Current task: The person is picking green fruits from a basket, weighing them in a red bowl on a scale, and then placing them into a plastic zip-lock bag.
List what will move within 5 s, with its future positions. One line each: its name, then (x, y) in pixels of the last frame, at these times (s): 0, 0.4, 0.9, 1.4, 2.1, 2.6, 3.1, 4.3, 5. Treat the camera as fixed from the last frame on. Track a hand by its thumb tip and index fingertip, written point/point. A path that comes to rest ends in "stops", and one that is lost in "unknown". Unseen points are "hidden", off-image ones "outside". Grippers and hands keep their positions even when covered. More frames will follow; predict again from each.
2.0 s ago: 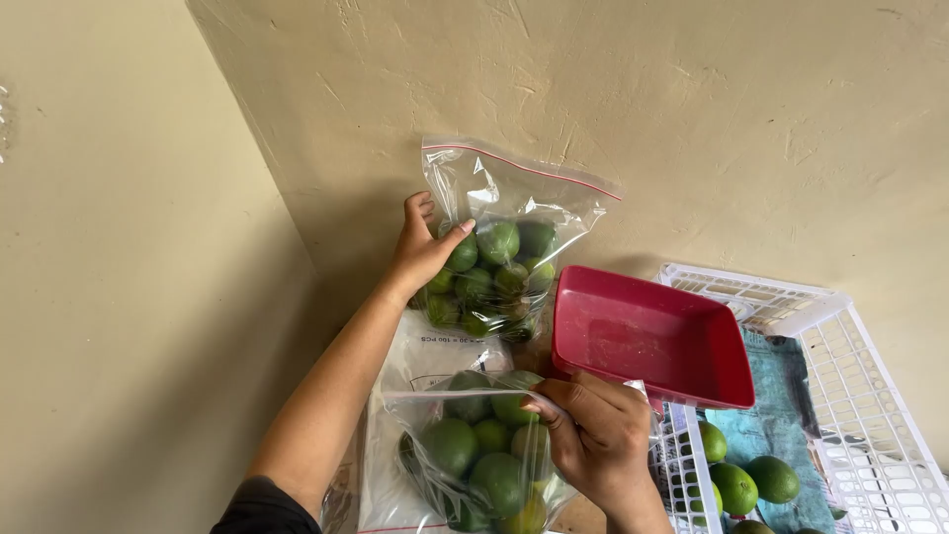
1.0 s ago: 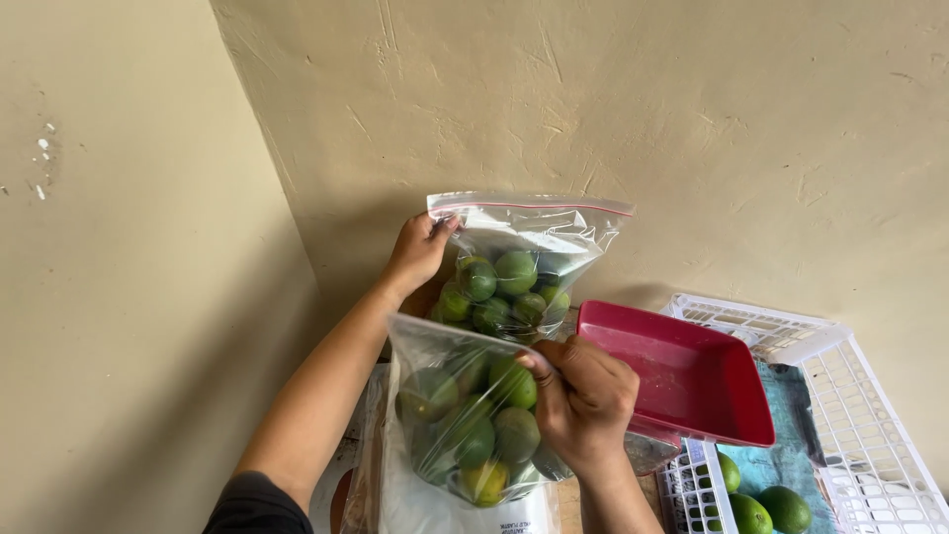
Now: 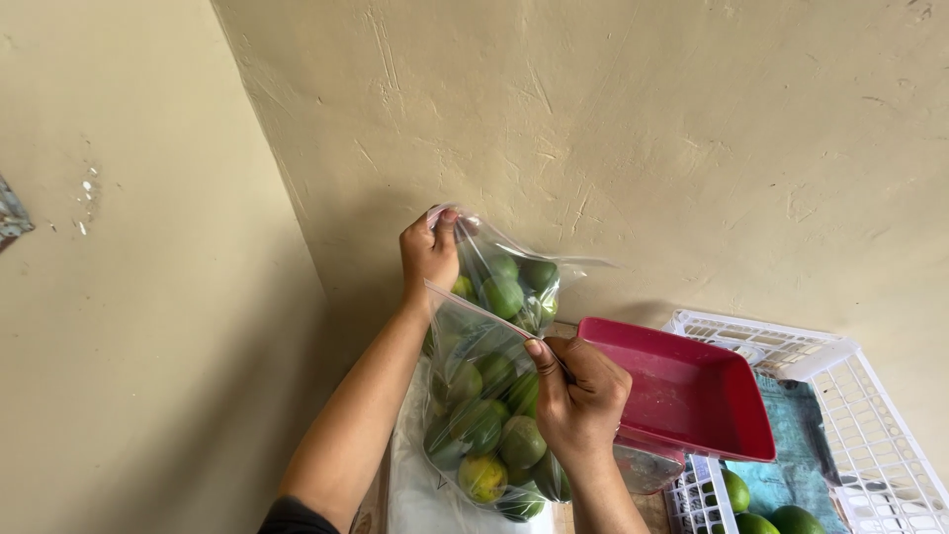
zip-lock bag of green fruits: (501, 285) (416, 304) (310, 400) (348, 433) (480, 430) (486, 425) (462, 413) (467, 432) (467, 434)
zip-lock bag of green fruits: (489, 412) (491, 417) (465, 406) (460, 313) (522, 300) (531, 296) stops
left hand: (448, 205)/(464, 216) (373, 222)/(387, 224) (182, 265)/(230, 285) (178, 349)/(240, 357) (426, 327)/(461, 347) (402, 323)/(442, 331) (363, 312)/(397, 326) (446, 290)/(464, 312) (483, 322)/(481, 315)
right hand: (532, 344)/(536, 360) (533, 343)/(542, 372) (490, 301)/(491, 318) (454, 216)/(467, 223) (539, 226)/(546, 224) (559, 505)/(573, 415) (571, 395)/(569, 389) (568, 425)/(567, 418) (579, 473)/(580, 459)

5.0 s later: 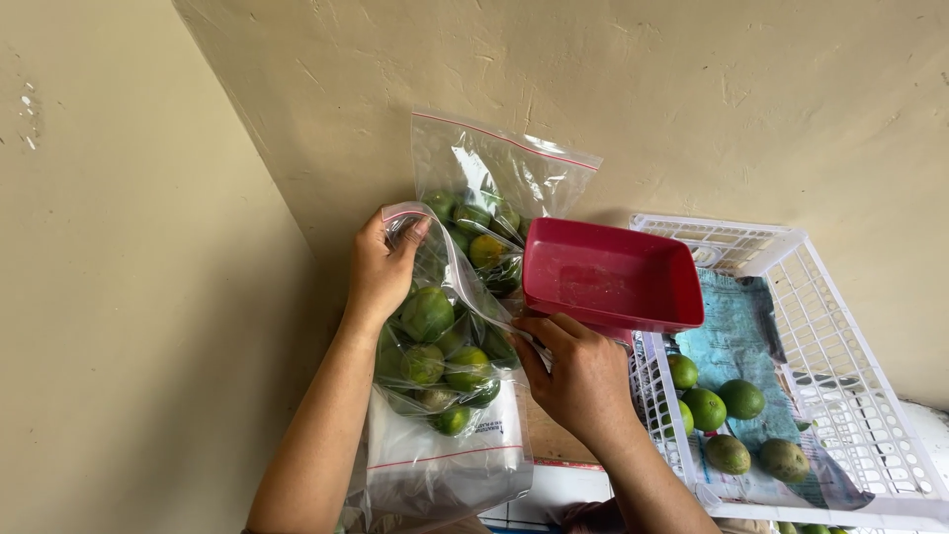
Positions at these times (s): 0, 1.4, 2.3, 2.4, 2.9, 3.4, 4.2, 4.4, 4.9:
large green citrus fruit: (676, 420) hidden hidden hidden hidden (729, 361) (733, 337) (728, 336) (728, 331)
bright green citrus fruit: (704, 409) hidden (708, 412) (706, 410) (732, 396) (778, 371) (786, 359) stops
left hand: (427, 217)/(426, 212) (768, 404)/(772, 404) (697, 451)/(690, 389) (704, 455)/(690, 389) (772, 427)/(714, 388) (755, 324)/(733, 344) (779, 332)/(739, 329) (756, 315)/(733, 325) (764, 323)/(736, 321)
right hand: (517, 339)/(519, 329) (780, 388)/(780, 380) (720, 440)/(708, 392) (716, 439)/(703, 388) (733, 427)/(728, 379) (758, 391)/(769, 348) (756, 370)/(790, 332) (788, 356)/(792, 331) (782, 367)/(798, 334)

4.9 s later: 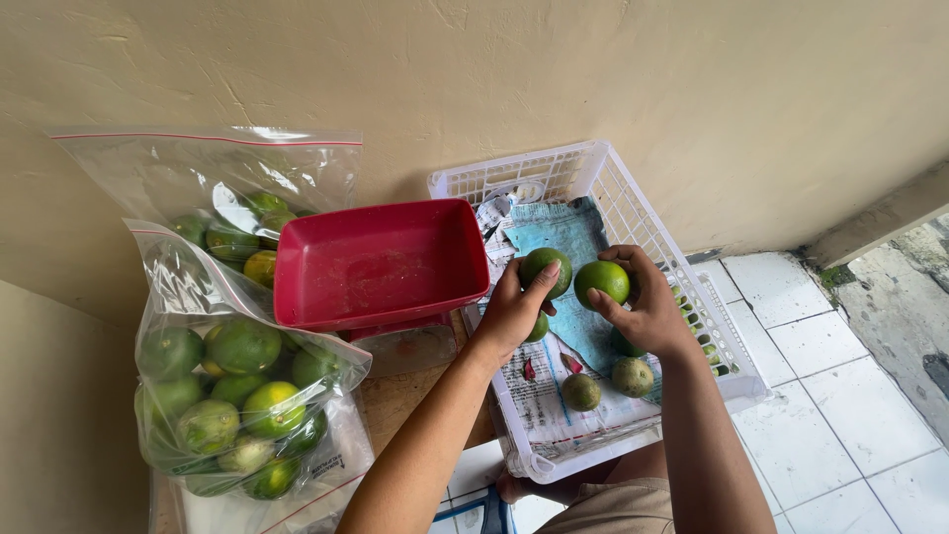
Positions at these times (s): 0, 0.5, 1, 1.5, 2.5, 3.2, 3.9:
left hand: (556, 263)/(544, 263) (573, 280)/(545, 264) (570, 278)/(539, 261) (549, 262)/(543, 266) (562, 277)/(545, 254) (570, 283)/(561, 248) (567, 277)/(545, 248)
right hand: (591, 298)/(603, 256) (591, 297)/(601, 253) (593, 307)/(605, 265) (618, 277)/(617, 248) (595, 291)/(623, 245) (596, 297)/(617, 248) (610, 288)/(620, 251)

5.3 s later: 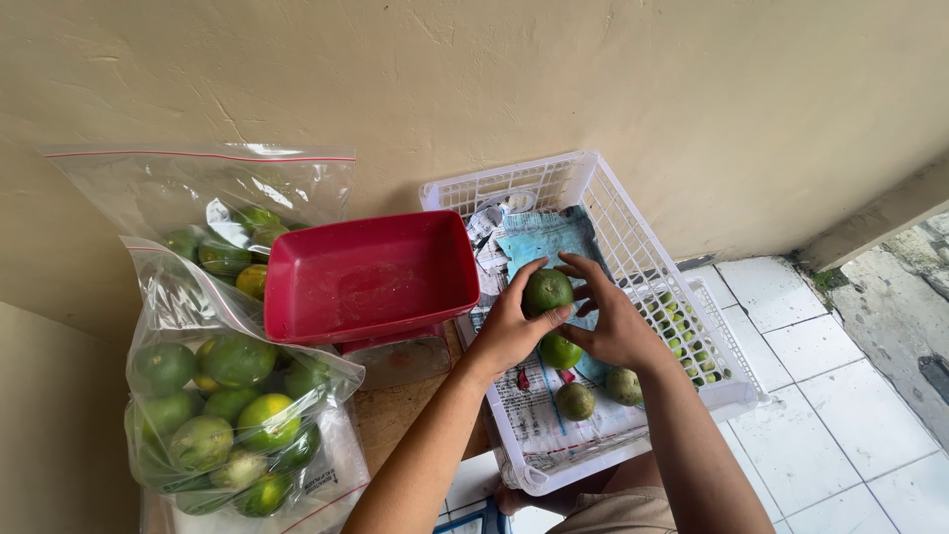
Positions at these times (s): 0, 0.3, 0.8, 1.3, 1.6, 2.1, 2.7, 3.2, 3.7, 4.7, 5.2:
large green citrus fruit: (547, 294) (559, 297) (562, 289) (566, 286) (577, 287) (544, 277) (331, 281) (306, 296) (304, 302) (304, 304) (312, 302)
left hand: (577, 311)/(550, 259) (576, 311)/(554, 252) (544, 284)/(553, 249) (551, 290)/(557, 255) (538, 320)/(531, 277) (369, 339)/(367, 302) (240, 362)/(226, 341) (264, 328)/(280, 294) (264, 328)/(274, 289) (270, 330)/(281, 289) (280, 328)/(294, 294)
right hand: (559, 331)/(561, 249) (552, 327)/(558, 263) (548, 317)/(552, 263) (557, 312)/(581, 262) (559, 311)/(584, 256) (529, 312)/(543, 245) (325, 317)/(312, 250) (295, 312)/(292, 266) (297, 315)/(298, 270) (287, 318)/(291, 275) (307, 320)/(304, 273)

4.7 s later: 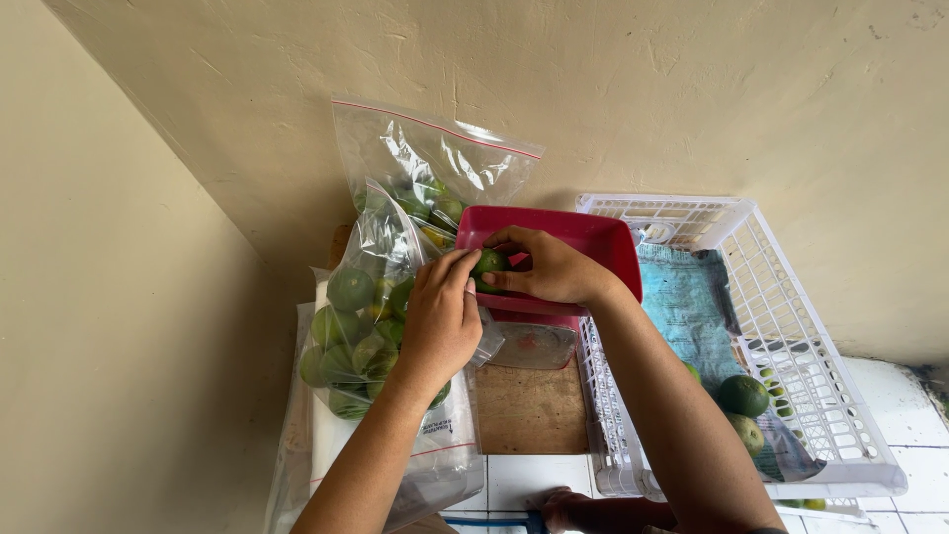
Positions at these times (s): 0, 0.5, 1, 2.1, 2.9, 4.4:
large green citrus fruit: (489, 270) (498, 270) (505, 268) (515, 269) (491, 273) (490, 272)
right hand: (479, 277)/(480, 244) (496, 283)/(494, 244) (497, 285)/(499, 244) (495, 281)/(499, 246) (483, 273)/(481, 249) (485, 278)/(493, 246)

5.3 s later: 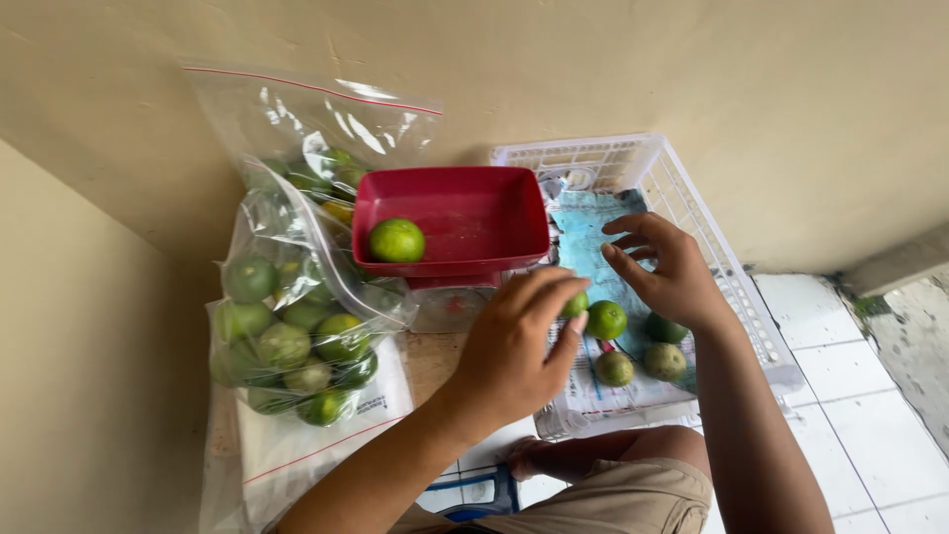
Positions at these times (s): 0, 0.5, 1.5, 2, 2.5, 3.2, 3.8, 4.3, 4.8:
bright green citrus fruit: (605, 320) (603, 321) (620, 298) (662, 251) (655, 251) (652, 258) (667, 244) (675, 246) (673, 250)
small green citrus fruit: (572, 303) (569, 324) (565, 350) (617, 277) (602, 249) (601, 244) stops
left hand: (573, 320)/(588, 283) (575, 305)/(584, 284) (584, 357)/(569, 334) (633, 274)/(607, 276) (611, 238)/(603, 236) (619, 244)/(602, 225) (615, 232)/(605, 221) (608, 235)/(607, 210) (620, 258)/(612, 215)
right hand: (606, 253)/(604, 231) (607, 317)/(606, 296) (599, 312)/(610, 285) (641, 253)/(669, 226) (638, 259)/(668, 229) (636, 266)/(654, 231) (655, 246)/(677, 217) (672, 244)/(684, 221) (674, 241)/(680, 220)

